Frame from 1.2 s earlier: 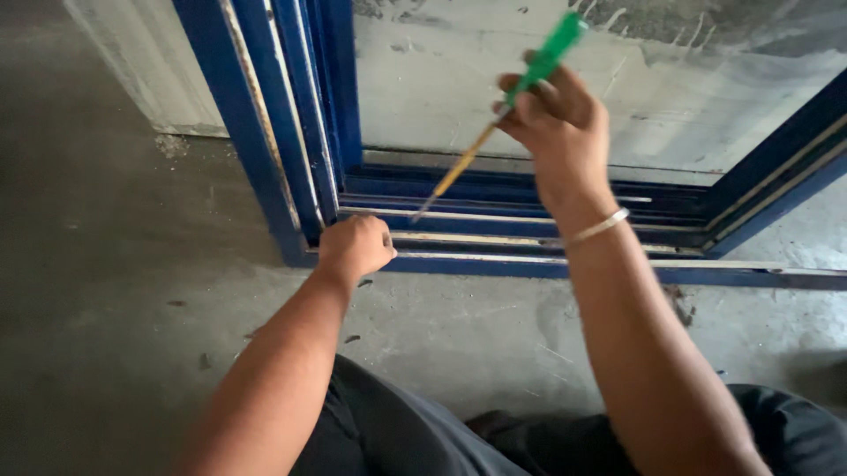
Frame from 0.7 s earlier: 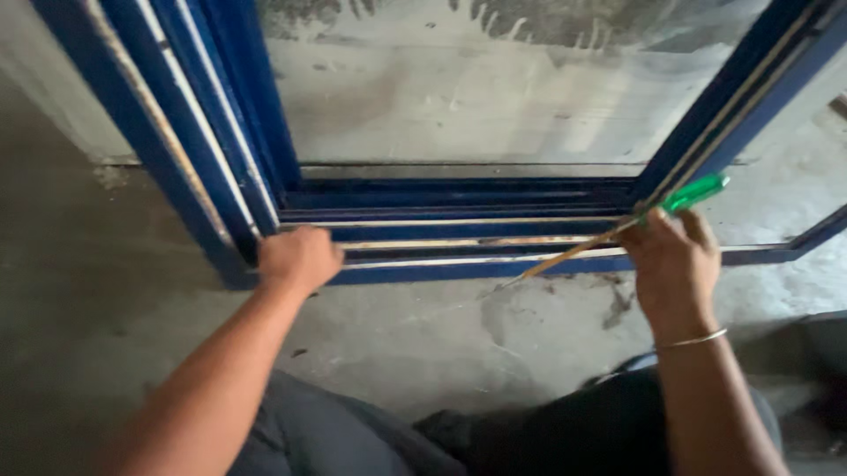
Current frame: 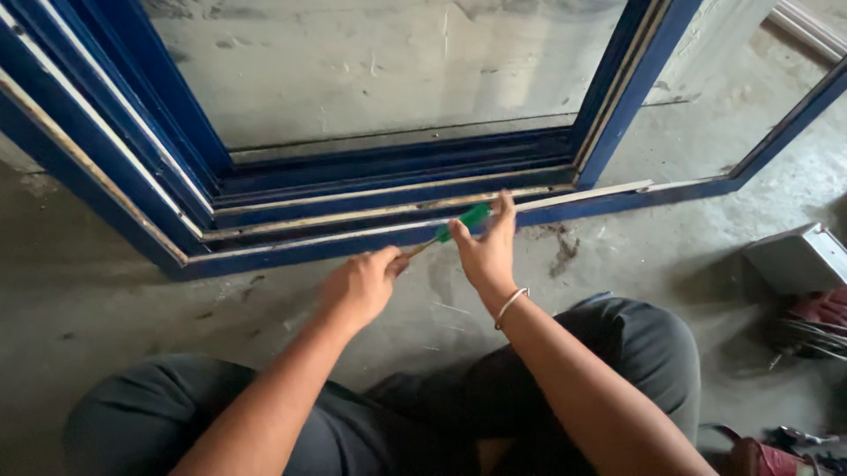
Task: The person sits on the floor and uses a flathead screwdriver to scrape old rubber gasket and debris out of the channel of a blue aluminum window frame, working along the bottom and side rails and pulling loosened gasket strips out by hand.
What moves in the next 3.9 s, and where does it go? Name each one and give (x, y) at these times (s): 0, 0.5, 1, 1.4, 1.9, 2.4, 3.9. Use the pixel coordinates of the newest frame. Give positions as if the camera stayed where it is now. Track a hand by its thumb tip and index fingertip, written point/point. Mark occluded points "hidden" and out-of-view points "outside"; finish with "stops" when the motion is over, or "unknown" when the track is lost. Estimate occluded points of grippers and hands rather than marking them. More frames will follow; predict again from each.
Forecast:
green-handled flathead screwdriver: (430, 242) (409, 264) (401, 272) (380, 280) (364, 300) (363, 312) (369, 311)
left hand: (405, 263)/(400, 261) (385, 269)/(387, 270) (380, 279)/(377, 281) (368, 286)/(369, 273) (359, 301)/(359, 283) (395, 305)/(391, 303) (407, 309)/(402, 316)
right hand: (456, 217)/(493, 190) (427, 267)/(422, 260) (421, 278)/(418, 270) (400, 291)/(393, 269) (383, 310)/(387, 305) (421, 315)/(415, 304) (429, 313)/(427, 304)

